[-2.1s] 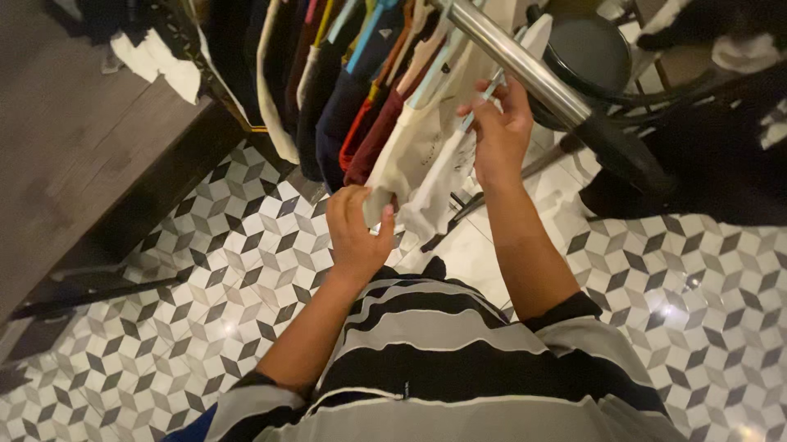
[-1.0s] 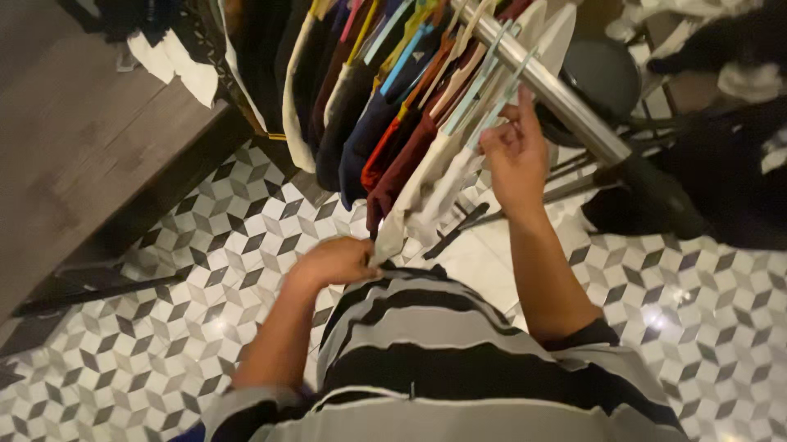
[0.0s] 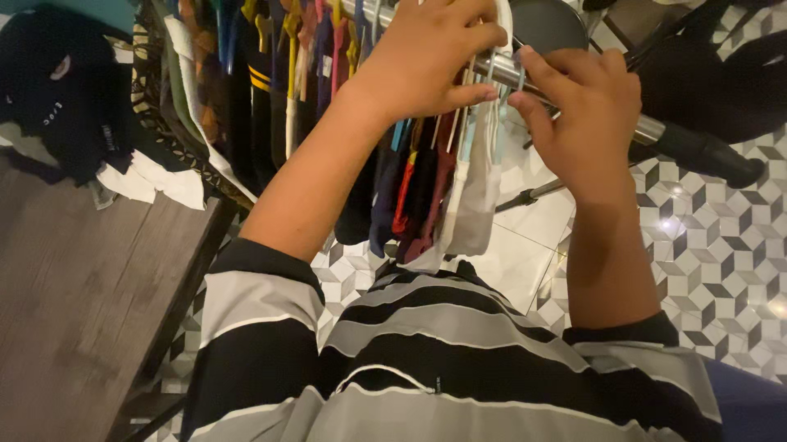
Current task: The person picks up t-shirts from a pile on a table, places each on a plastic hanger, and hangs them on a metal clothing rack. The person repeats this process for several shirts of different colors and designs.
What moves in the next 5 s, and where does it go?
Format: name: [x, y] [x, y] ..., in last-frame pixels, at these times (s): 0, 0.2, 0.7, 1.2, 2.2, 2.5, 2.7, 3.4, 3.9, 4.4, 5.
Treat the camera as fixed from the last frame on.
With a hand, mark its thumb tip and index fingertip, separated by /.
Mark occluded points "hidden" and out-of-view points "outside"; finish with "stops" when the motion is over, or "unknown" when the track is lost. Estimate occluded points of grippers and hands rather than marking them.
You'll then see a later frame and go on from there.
white t-shirt: [475, 196] [476, 195] [473, 200] [465, 196] [464, 190] [459, 198] [461, 212] [461, 212] hidden hidden hidden
light blue plastic hanger: [512, 104] [507, 102] [499, 103] [493, 104] [488, 112] [488, 112] [488, 112] hidden hidden hidden hidden
black FREELANCE t-shirt: [111, 145] [111, 145] [111, 145] [111, 145] [111, 145] [111, 145] [111, 145] [111, 145] [111, 145] [111, 145] [157, 115]
left hand: [489, 96]/[497, 44] [486, 95]/[496, 32] [476, 99]/[493, 19] [483, 103]/[506, 25] [457, 234]/[453, 217] [446, 258]/[442, 240] [436, 288]/[428, 272] [307, 372]/[291, 351] [247, 399]/[239, 393] [156, 348]/[142, 342] [123, 308]/[123, 302]
right hand: [517, 101]/[527, 61] [517, 101]/[526, 59] [512, 92]/[517, 53] [509, 99]/[527, 54] [476, 242]/[477, 238] [472, 260]/[473, 257] [455, 287]/[454, 284] [291, 415]/[266, 413] [225, 426]/[218, 423] [152, 323]/[154, 321] [156, 109]/[156, 104]

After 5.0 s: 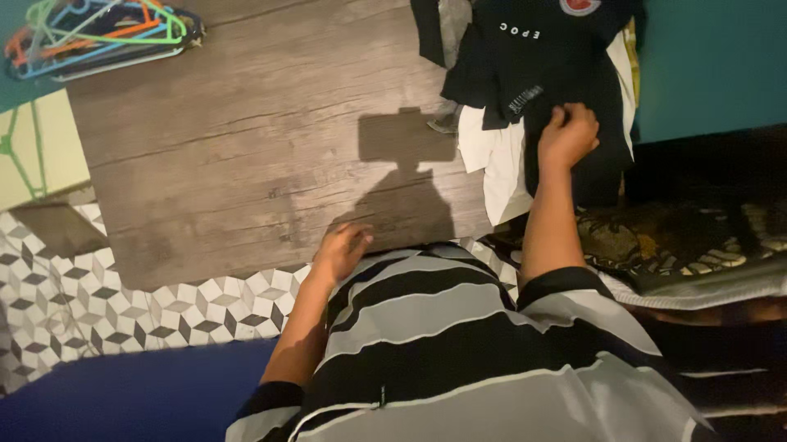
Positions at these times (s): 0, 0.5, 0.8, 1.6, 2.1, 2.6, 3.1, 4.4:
black FREELANCE t-shirt: [572, 141] [525, 81] [405, 163] [256, 113] [283, 141] [304, 175] [308, 207] [155, 358]
black EPOC t-shirt: [535, 37] [552, 20] [504, 94] [497, 8] stops
left hand: [369, 238]/[369, 226] [416, 190]/[419, 168] [385, 181]/[386, 174] [253, 179]/[254, 171] [319, 186]/[302, 167] [327, 223]/[326, 235] [295, 206]/[282, 205] [104, 330]/[97, 314]
right hand: [558, 109]/[565, 107] [462, 167]/[484, 128] [418, 140]/[420, 110] [559, 51]/[569, 42] [371, 227]/[362, 207] [359, 226]/[364, 220] [342, 258]/[340, 247] [334, 266]/[330, 250]

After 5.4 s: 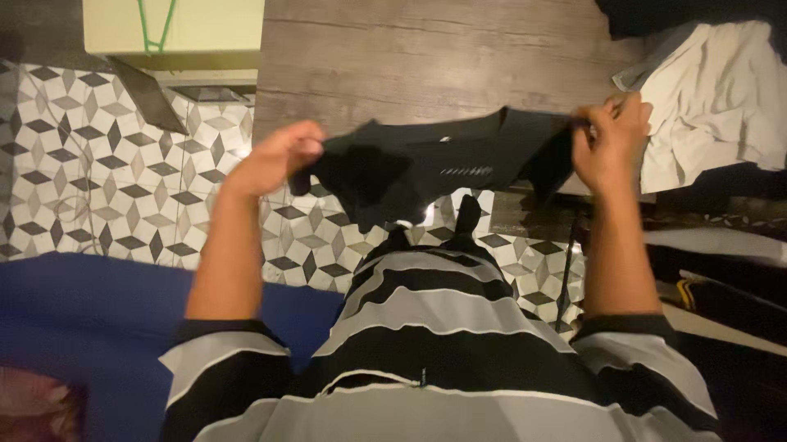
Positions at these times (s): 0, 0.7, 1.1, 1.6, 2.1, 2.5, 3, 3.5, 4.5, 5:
black FREELANCE t-shirt: [430, 166] [545, 159] [467, 165] [460, 164] [460, 161] [455, 69] [447, 104] [440, 87] stops
left hand: [326, 150]/[328, 153] [644, 329]/[670, 312] [365, 167]/[369, 162] [317, 103]/[313, 121] [303, 79]/[304, 97] outside [365, 50]/[338, 22] [335, 16]/outside [323, 27]/outside [321, 24]/outside
right hand: [584, 130]/[583, 121] [596, 85]/[603, 69] [648, 90]/[654, 84] [639, 130]/[642, 131] [637, 152]/[643, 144] outside [542, 39]/[561, 15] [508, 31]/[526, 0] outside outside

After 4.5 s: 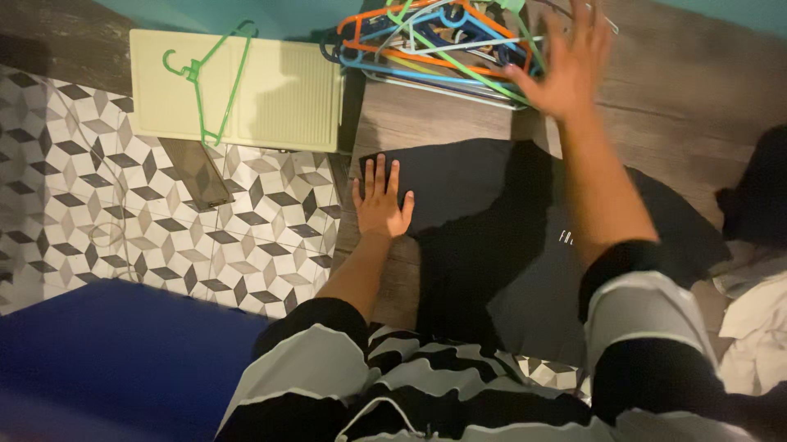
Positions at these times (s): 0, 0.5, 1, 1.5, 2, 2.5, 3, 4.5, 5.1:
black FREELANCE t-shirt: [516, 239] [516, 239] [516, 239] [516, 239] [531, 249] [531, 241] [532, 248] [553, 268] [540, 263]
light blue plastic hanger: [541, 18] [542, 7] [627, 117] [651, 189] [643, 179] [656, 155] [649, 162] [619, 184] [607, 179]
left hand: [410, 192]/[395, 159] [409, 193]/[394, 160] [408, 191]/[393, 160] [445, 176]/[433, 151] [524, 138]/[526, 128] [528, 132]/[525, 128] [533, 131]/[529, 123] [621, 154]/[616, 143] [611, 159]/[594, 157]
right hand: [512, 77]/[546, 21] [494, 47]/outside [601, 151]/[638, 102] [631, 220]/[660, 176] [615, 213]/[647, 153] [632, 191]/[659, 132] [627, 197]/[648, 138] [583, 212]/[606, 170] [567, 222]/[582, 212]

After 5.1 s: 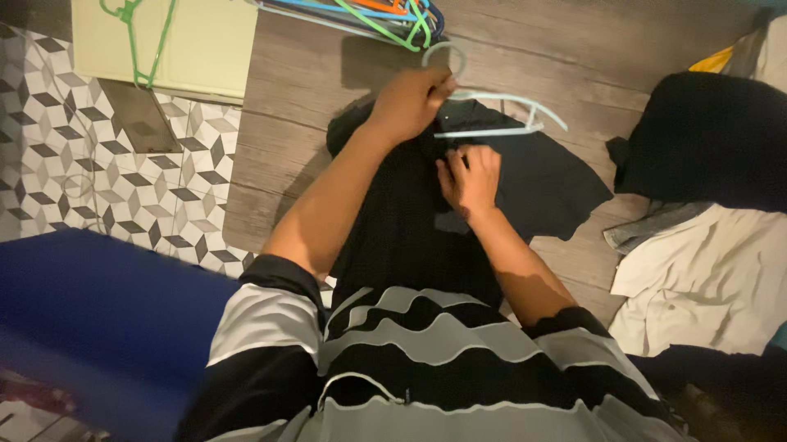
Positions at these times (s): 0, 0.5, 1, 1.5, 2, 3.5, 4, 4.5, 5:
black FREELANCE t-shirt: [430, 209] [431, 206] [435, 213] [434, 230] [402, 275] outside outside outside outside
light blue plastic hanger: [453, 104] [430, 106] [438, 120] [453, 156] [443, 244] outside outside outside outside
left hand: [453, 82]/[445, 83] [416, 99]/[419, 82] [427, 113]/[430, 100] [440, 146]/[442, 137] [383, 238]/[394, 216] outside outside outside outside
right hand: [440, 160]/[449, 147] [493, 133]/[502, 134] [513, 157]/[518, 155] [509, 183]/[514, 172] [477, 256]/[482, 252] outside outside outside outside

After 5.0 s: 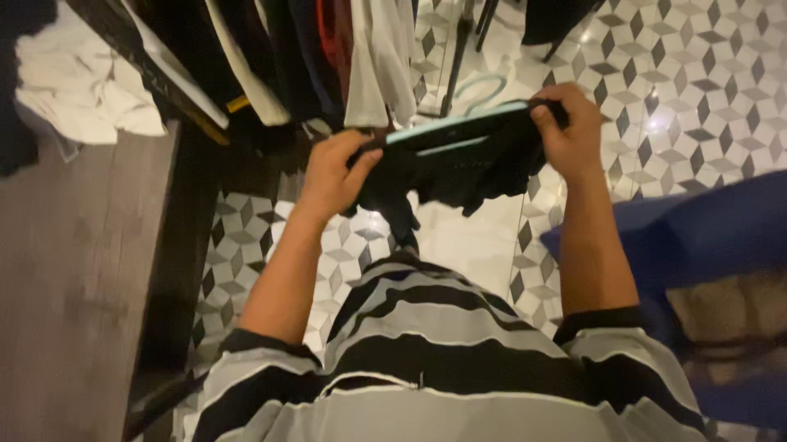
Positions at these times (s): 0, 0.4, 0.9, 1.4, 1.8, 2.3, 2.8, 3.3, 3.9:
black FREELANCE t-shirt: [455, 169] [423, 100] [412, 40] [411, 14] outside outside outside outside outside
light blue plastic hanger: [457, 124] [421, 64] [402, 27] outside outside outside outside outside outside
left hand: [378, 155]/[371, 144] [367, 121]/[361, 122] [364, 95]/[356, 89] [377, 71]/[372, 69] [374, 62]/[369, 59] outside outside outside outside/[398, 7]
right hand: [532, 106]/[540, 99] [486, 47]/[492, 22] outside outside outside outside outside outside outside

